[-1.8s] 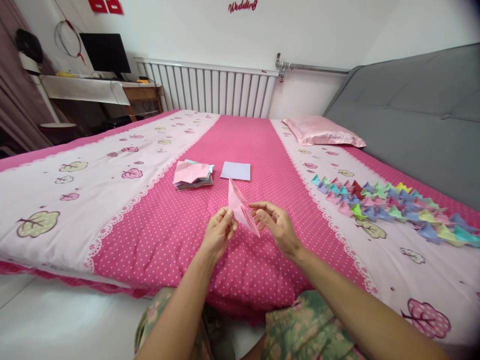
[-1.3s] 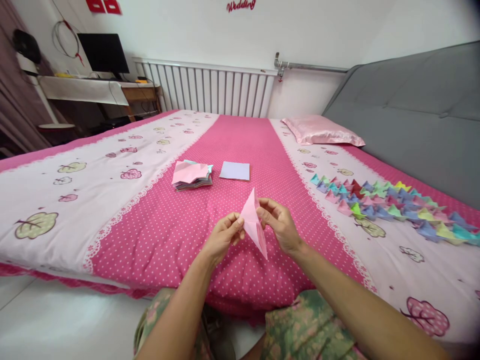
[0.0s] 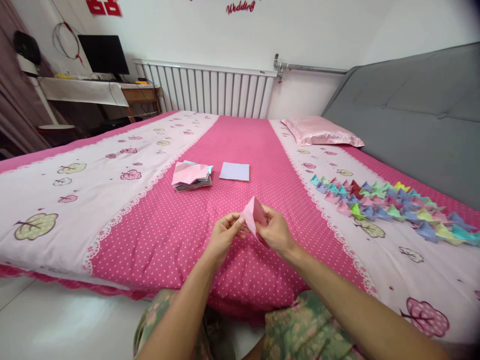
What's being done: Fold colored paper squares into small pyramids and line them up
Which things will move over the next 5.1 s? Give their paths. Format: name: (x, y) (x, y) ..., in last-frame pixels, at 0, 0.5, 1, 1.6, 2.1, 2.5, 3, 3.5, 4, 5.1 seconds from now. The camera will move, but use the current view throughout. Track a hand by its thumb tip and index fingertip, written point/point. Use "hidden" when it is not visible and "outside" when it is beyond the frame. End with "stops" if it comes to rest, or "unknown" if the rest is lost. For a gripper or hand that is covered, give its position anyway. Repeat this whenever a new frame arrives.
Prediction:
pink origami paper: (253, 215) (256, 225) (244, 224) (246, 228) (253, 233) (244, 221) (239, 217) (239, 218) (239, 218) (245, 223)
left hand: (246, 219)/(248, 219) (262, 235)/(254, 212) (242, 223)/(243, 210) (246, 220)/(252, 218) (250, 224)/(255, 233) (240, 215)/(246, 217) (231, 212)/(238, 214) (230, 214)/(237, 213) (229, 214)/(236, 213) (235, 217)/(244, 216)

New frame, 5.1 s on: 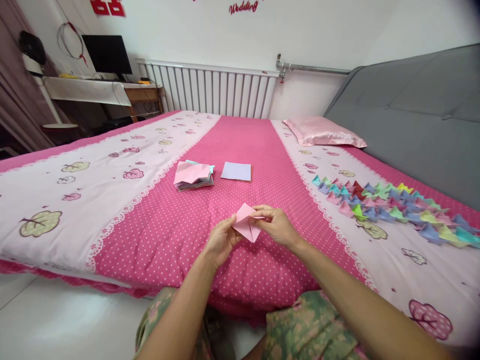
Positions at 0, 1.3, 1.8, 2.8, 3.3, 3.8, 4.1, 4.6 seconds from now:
pink origami paper: (247, 222) (243, 214) (242, 224) (249, 224) (254, 236) (251, 230) (245, 223) (244, 209)
left hand: (237, 217)/(246, 216) (236, 212)/(241, 209) (237, 214)/(243, 213) (244, 219)/(247, 223) (250, 224)/(249, 236) (241, 216)/(243, 226) (235, 212)/(244, 219) (245, 221)/(246, 218)
right hand: (250, 220)/(246, 216) (255, 213)/(255, 210) (255, 218)/(250, 216) (255, 214)/(260, 209) (250, 220)/(249, 220) (254, 214)/(254, 217) stops

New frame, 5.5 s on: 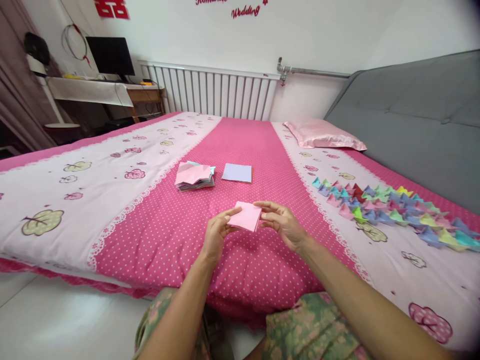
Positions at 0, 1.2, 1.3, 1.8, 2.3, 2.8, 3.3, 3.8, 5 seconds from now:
pink origami paper: (245, 216) (245, 217) (245, 218) (250, 223) (250, 221) (247, 228) (239, 226) (240, 230) (239, 213)
left hand: (230, 217)/(240, 210) (228, 218)/(240, 210) (229, 218)/(240, 210) (246, 223)/(247, 214) (243, 218)/(241, 205) (243, 221)/(248, 224) (239, 219)/(243, 222) (243, 221)/(247, 225) (251, 224)/(251, 223)
right hand: (261, 215)/(255, 205) (259, 218)/(254, 210) (259, 217)/(254, 211) (254, 217)/(257, 218) (259, 211)/(262, 208) (256, 215)/(253, 213) (253, 225)/(249, 208) (252, 222)/(249, 221) (251, 219)/(252, 213)

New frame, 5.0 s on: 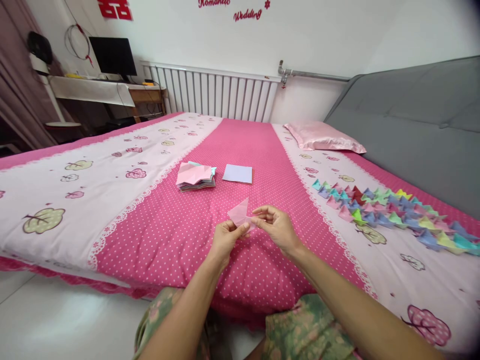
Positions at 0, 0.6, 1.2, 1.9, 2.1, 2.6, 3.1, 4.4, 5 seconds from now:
pink origami paper: (240, 213) (245, 217) (249, 225) (247, 224) (246, 222) (241, 217) (240, 214) (246, 217) (256, 226)
left hand: (252, 225)/(251, 224) (246, 224)/(243, 224) (248, 224)/(244, 228) (245, 222)/(245, 222) (246, 224)/(245, 220) (246, 222)/(244, 225) (243, 220)/(242, 223) (241, 218)/(243, 211) (252, 224)/(260, 219)
right hand: (252, 220)/(253, 214) (255, 218)/(250, 214) (252, 221)/(248, 218) (252, 223)/(248, 222) (253, 222)/(248, 222) (255, 218)/(253, 218) (258, 214)/(256, 216) (252, 224)/(248, 215) (253, 223)/(247, 218)

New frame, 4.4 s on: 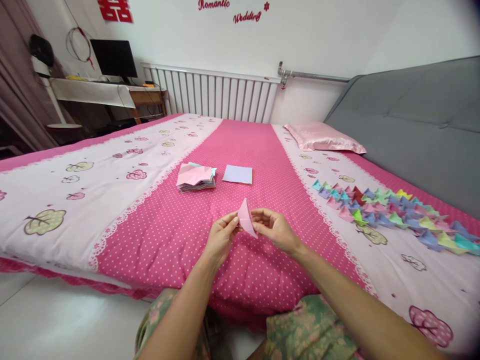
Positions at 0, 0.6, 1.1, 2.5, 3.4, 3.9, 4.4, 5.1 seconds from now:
pink origami paper: (246, 218) (257, 227) (257, 222) (247, 220) (255, 222) (257, 226) (256, 225) (252, 222)
left hand: (241, 219)/(244, 212) (252, 225)/(260, 220) (254, 231)/(251, 216) (245, 223)/(252, 215) (260, 231)/(257, 236) (263, 238)/(261, 240) (262, 235)/(258, 240) (259, 231)/(257, 232)
right hand: (252, 225)/(248, 215) (254, 224)/(248, 219) (261, 216)/(256, 214) (250, 225)/(240, 214) (258, 214)/(257, 218) (259, 212)/(262, 221) (259, 211)/(261, 220) (255, 217)/(253, 223)

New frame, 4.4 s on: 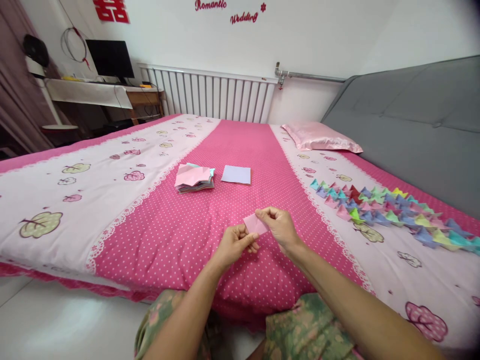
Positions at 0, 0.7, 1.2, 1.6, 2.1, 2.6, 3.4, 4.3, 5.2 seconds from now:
pink origami paper: (255, 225) (250, 222) (248, 234) (241, 228) (244, 226) (248, 225) (248, 227) (242, 218) (245, 219)
left hand: (261, 235)/(256, 240) (257, 231)/(255, 232) (248, 224)/(251, 232) (240, 220)/(242, 224) (242, 221)/(247, 227) (249, 226)/(253, 222) (246, 223)/(250, 227) (248, 227)/(246, 226) (246, 224)/(244, 220)
right hand: (258, 211)/(259, 219) (254, 217)/(251, 223) (248, 229)/(254, 226) (250, 245)/(243, 226) (250, 231)/(245, 226) (249, 223)/(251, 226) (251, 221)/(250, 215) (250, 222)/(253, 222) (249, 223)/(247, 218)

